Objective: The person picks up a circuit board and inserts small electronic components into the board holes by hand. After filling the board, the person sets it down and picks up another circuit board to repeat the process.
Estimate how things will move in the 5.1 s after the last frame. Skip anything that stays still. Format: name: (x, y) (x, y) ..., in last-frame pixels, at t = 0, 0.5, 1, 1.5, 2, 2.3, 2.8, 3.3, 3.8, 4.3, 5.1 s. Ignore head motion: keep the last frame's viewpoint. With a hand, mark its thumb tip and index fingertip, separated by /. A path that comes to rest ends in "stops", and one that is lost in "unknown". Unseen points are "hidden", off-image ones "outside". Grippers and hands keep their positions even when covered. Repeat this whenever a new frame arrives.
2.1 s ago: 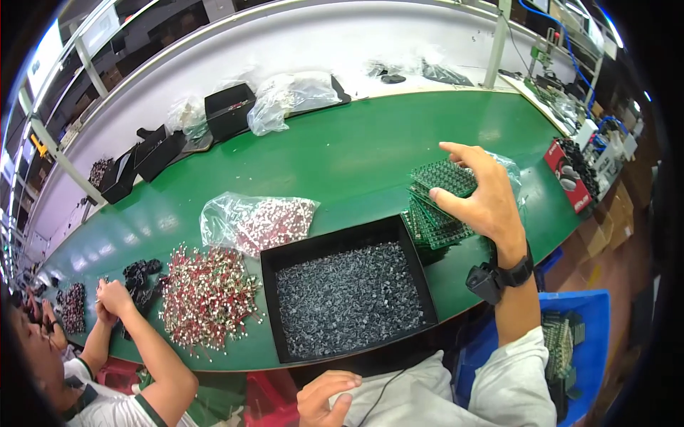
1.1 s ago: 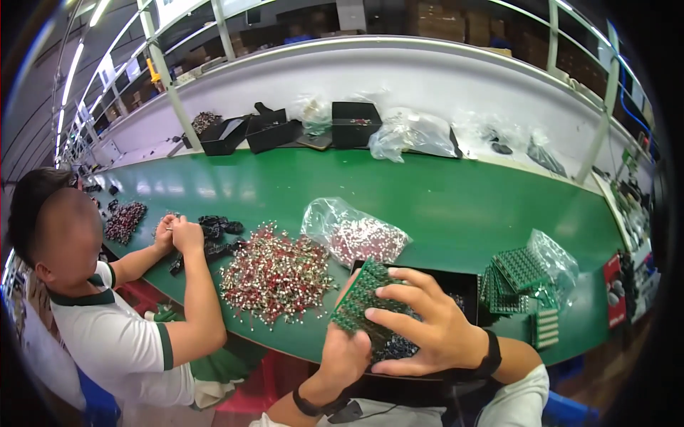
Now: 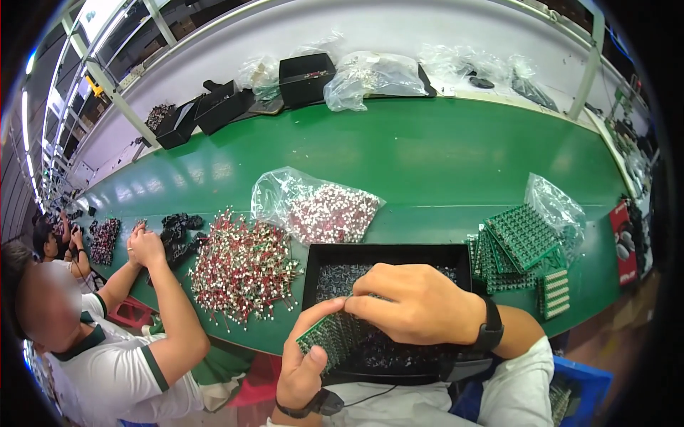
green circuit board with metal pins: (336, 338) (334, 337) (333, 335) (334, 335) (333, 337) (339, 338) (339, 343) (344, 339) (349, 335) (355, 330) (350, 338)
left hand: (318, 350)/(333, 303) (324, 345)/(339, 301) (326, 344)/(336, 303) (329, 341)/(328, 293) (328, 346)/(324, 298) (335, 345)/(333, 297) (342, 351)/(340, 298) (495, 297)/(494, 260) (517, 297)/(519, 280) (362, 370)/(351, 289) (327, 381)/(360, 296)
right hand: (369, 312)/(356, 305) (366, 315)/(368, 305) (365, 312)/(365, 301) (362, 316)/(347, 304) (362, 322)/(359, 312) (362, 321)/(358, 310) (368, 335)/(350, 323) (324, 337)/(328, 336) (332, 348)/(333, 329) (359, 359)/(349, 349) (360, 362)/(341, 360)

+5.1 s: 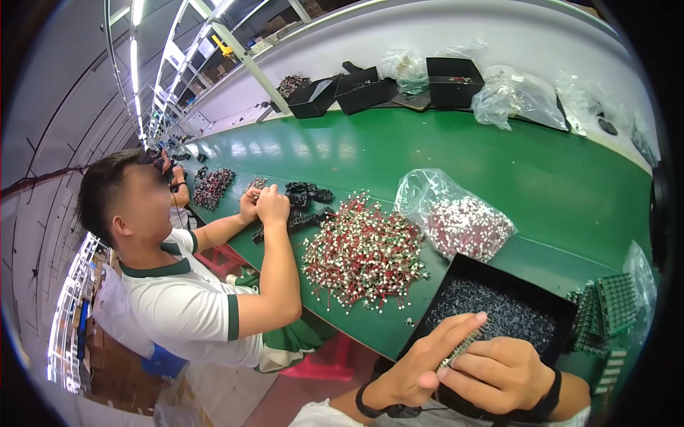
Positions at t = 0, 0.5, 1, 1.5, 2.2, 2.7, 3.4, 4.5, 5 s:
green circuit board with metal pins: (460, 350) (456, 338) (444, 336) (458, 330) (460, 353) (459, 351) (458, 355) stops
left hand: (428, 385)/(477, 312) (418, 359)/(461, 309) (397, 337)/(448, 294) (422, 356)/(455, 298) (425, 348)/(474, 304) (439, 350)/(479, 307) (436, 350)/(478, 315) (432, 345)/(468, 316) (430, 343)/(471, 312)
right hand: (456, 375)/(446, 369) (466, 365)/(463, 361) (461, 350)/(459, 339) (460, 369)/(455, 352) (475, 363)/(473, 353) (468, 360)/(476, 356) (468, 358)/(470, 347) (474, 354)/(484, 346) (473, 349)/(481, 341)

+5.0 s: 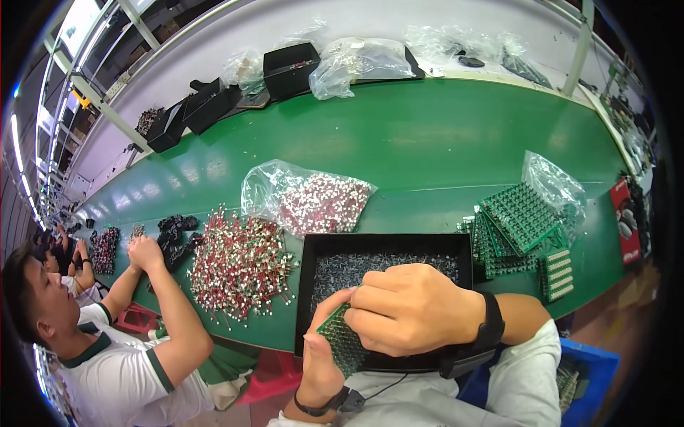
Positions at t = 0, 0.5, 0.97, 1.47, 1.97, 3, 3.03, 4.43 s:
green circuit board with metal pins: (344, 338) (346, 340) (342, 328) (342, 336) (352, 336) (366, 333) (365, 331) (393, 300)
left hand: (303, 337)/(351, 289) (304, 339)/(349, 288) (289, 337)/(353, 282) (293, 343)/(361, 287) (348, 410)/(356, 398) (375, 389)/(377, 384) (375, 387)/(377, 383) (294, 385)/(298, 389)
right hand: (363, 326)/(362, 318) (373, 330)/(360, 317) (375, 334)/(366, 318) (370, 334)/(360, 324) (399, 344)/(388, 335) (384, 319)/(373, 310) (382, 318)/(370, 310) (417, 270)/(412, 271)

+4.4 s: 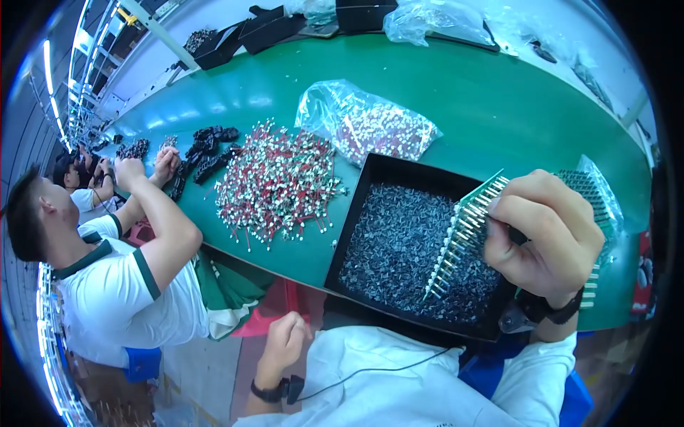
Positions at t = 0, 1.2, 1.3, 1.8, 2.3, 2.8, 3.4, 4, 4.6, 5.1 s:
green circuit board with metal pins: (467, 233) (402, 259) (399, 264) (401, 276) (392, 268) (396, 271) (390, 266) stops
left hand: (298, 326)/(301, 331) (365, 237)/(408, 200) (365, 239)/(410, 201) (373, 257)/(411, 215) (360, 251)/(400, 208) (366, 257)/(404, 215) (352, 250)/(396, 212) (348, 247)/(394, 211) (347, 243)/(399, 212) (346, 242)/(397, 211)
right hand: (496, 206)/(500, 200) (440, 237)/(450, 233) (430, 242)/(438, 237) (428, 251)/(443, 247) (424, 244)/(438, 239) (423, 256)/(441, 244) (422, 250)/(441, 239) (428, 245)/(445, 235) (432, 240)/(448, 229) (426, 245)/(442, 234)

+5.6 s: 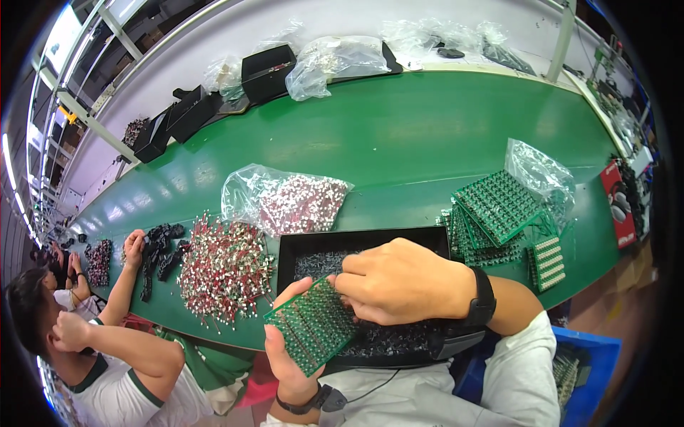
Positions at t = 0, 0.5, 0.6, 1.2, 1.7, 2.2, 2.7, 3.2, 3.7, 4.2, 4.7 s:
left hand: (263, 323)/(309, 278) (267, 370)/(279, 283) (279, 386)/(286, 293) (285, 381)/(288, 297) (279, 380)/(290, 298) (283, 380)/(286, 295) (313, 391)/(295, 308) (289, 384)/(287, 296) stops
right hand: (354, 300)/(357, 287) (335, 308)/(332, 290) (332, 309)/(332, 292) (337, 299)/(341, 283) (337, 302)/(339, 294) (335, 317)/(334, 306) (337, 325)/(337, 313) (337, 316)/(340, 306) (330, 335)/(330, 326) (336, 334)/(337, 329) (337, 333)/(339, 324)

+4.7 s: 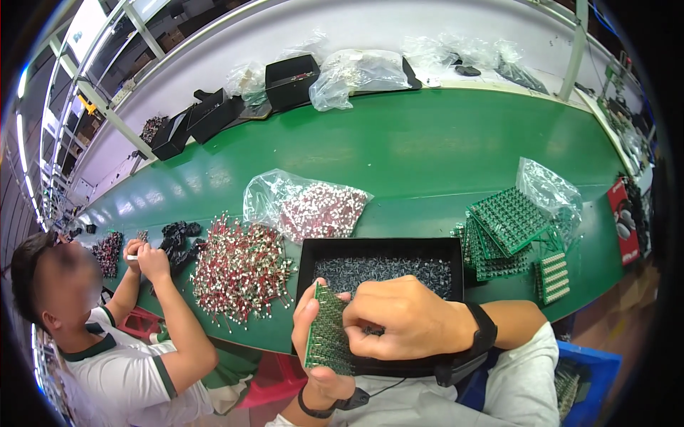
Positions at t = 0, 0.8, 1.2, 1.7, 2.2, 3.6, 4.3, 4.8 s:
left hand: (310, 380)/(307, 296) (314, 376)/(307, 299) (314, 373)/(305, 292) (296, 371)/(309, 287) (295, 375)/(314, 286) (308, 373)/(307, 289) (293, 364)/(297, 286) (304, 372)/(301, 296)
right hand: (353, 334)/(356, 325) (346, 354)/(345, 342) (354, 336)/(356, 328) (353, 340)/(355, 333) (356, 337)/(364, 328) (352, 353)/(355, 349) (344, 362)/(338, 345) (346, 367)/(349, 354)

